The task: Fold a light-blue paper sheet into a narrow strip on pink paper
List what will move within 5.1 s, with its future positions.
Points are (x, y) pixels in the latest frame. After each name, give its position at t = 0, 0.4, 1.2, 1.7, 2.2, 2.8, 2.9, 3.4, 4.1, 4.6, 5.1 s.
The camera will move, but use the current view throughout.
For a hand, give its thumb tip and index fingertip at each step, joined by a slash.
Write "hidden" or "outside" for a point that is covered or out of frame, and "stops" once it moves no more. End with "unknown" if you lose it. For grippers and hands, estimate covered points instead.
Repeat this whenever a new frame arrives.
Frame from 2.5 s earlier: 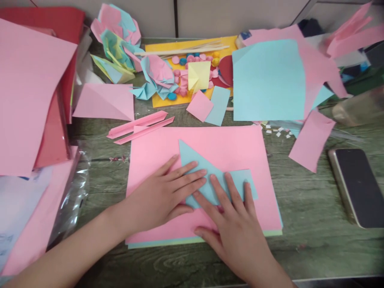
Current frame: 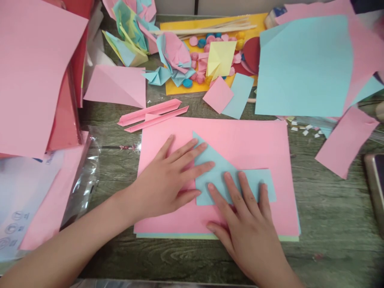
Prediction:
light-blue creased paper sheet: (226, 178) (226, 178) (225, 179) (225, 180) (224, 178) (227, 180) (228, 180) (227, 181) (232, 184) hidden hidden
left hand: (198, 192)/(212, 166) (199, 179)/(205, 159) (199, 177)/(206, 163) (199, 180)/(206, 175) (206, 196)/(213, 186) (206, 207)/(215, 187) (205, 207)/(214, 187) (203, 208)/(213, 186) (209, 213)/(222, 197) unknown

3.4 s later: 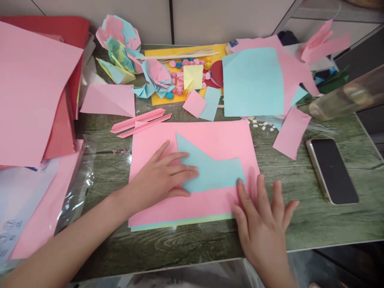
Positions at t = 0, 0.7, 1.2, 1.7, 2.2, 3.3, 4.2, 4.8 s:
light-blue creased paper sheet: (206, 170) (209, 172) (215, 204) (206, 225) (226, 213) (246, 235) hidden hidden
left hand: (189, 195)/(196, 176) (194, 197)/(203, 184) unknown
right hand: (237, 204)/(242, 181) (260, 191)/(248, 180) (279, 173)/(254, 160) unknown

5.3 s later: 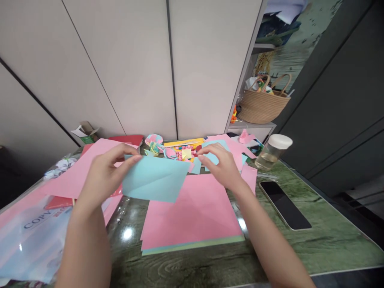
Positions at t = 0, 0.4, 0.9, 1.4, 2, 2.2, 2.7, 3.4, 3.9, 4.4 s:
light-blue creased paper sheet: (155, 178) (177, 183) (188, 196) (209, 178) (185, 191) (186, 195) (172, 190) (202, 190) (199, 203) (214, 183)
left hand: (140, 158)/(138, 160) (160, 173)/(159, 174) (179, 175)/(179, 181) (147, 162)/(147, 167) (173, 173)/(172, 174) (177, 175)/(178, 174) (158, 161)/(159, 164) (182, 169)/(186, 171) (183, 178)/(187, 184) (166, 165)/(168, 169)
right hand: (199, 160)/(196, 160) (189, 168)/(188, 171) (184, 174)/(184, 176) (218, 153)/(217, 158) (193, 166)/(189, 169) (187, 172)/(185, 176) (210, 163)/(209, 167) (210, 169)/(209, 174) (202, 174)/(202, 178) (230, 157)/(228, 160)

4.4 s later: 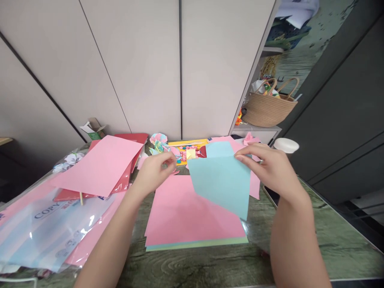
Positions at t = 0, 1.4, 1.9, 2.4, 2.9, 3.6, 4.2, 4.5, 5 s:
light-blue creased paper sheet: (222, 183) (210, 185) (205, 198) (202, 196) (203, 192) (208, 203) (215, 189) (205, 193) (205, 202)
left hand: (174, 163)/(176, 168) (184, 161)/(183, 158) (197, 176)/(199, 178) (189, 169)/(189, 176) (188, 165)/(185, 171) (190, 177)/(193, 183) (169, 160)/(169, 163) (189, 171)/(189, 172) (196, 182)/(196, 188)
right hand: (239, 158)/(237, 161) (228, 156)/(226, 161) (206, 174)/(203, 178) (225, 170)/(224, 174) (221, 164)/(218, 163) (210, 176)/(211, 180) (224, 165)/(224, 168) (216, 168)/(214, 170) (208, 182)/(206, 186)

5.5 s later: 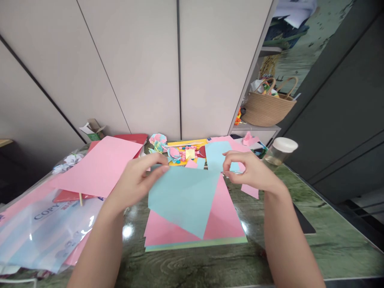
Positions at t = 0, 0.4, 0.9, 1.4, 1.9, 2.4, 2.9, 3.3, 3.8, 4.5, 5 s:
light-blue creased paper sheet: (184, 199) (193, 207) (182, 207) (192, 214) (195, 214) (193, 212) (193, 211) (193, 212) (194, 207) (193, 208) (192, 204)
left hand: (164, 166)/(164, 170) (179, 171)/(178, 175) (190, 171)/(187, 153) (190, 195)/(196, 188) (196, 207)/(204, 194) stops
right hand: (231, 173)/(230, 175) (191, 178)/(179, 172) (190, 168)/(183, 159) (209, 191)/(207, 190) (213, 192)/(206, 189) (213, 193)/(207, 188) (212, 193)/(207, 188) (213, 193)/(208, 189) (213, 189)/(208, 185) (214, 190)/(209, 187) (214, 189)/(209, 184)

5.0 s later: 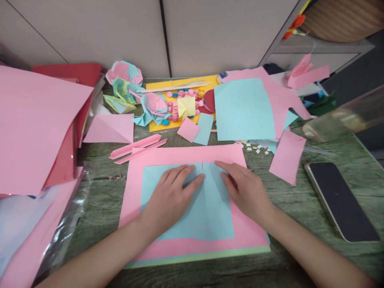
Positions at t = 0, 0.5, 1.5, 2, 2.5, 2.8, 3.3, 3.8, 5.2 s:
light-blue creased paper sheet: (187, 201) (188, 201) (189, 199) (188, 194) (187, 193) (188, 193) (187, 187) (187, 188) (188, 181)
left hand: (188, 188)/(203, 178) (198, 200)/(206, 183) (199, 199)/(206, 180) (200, 203)/(205, 183) (200, 203)/(207, 183) (200, 204)/(207, 183) (190, 196)/(205, 186) (197, 207)/(205, 185) (197, 210)/(209, 189)

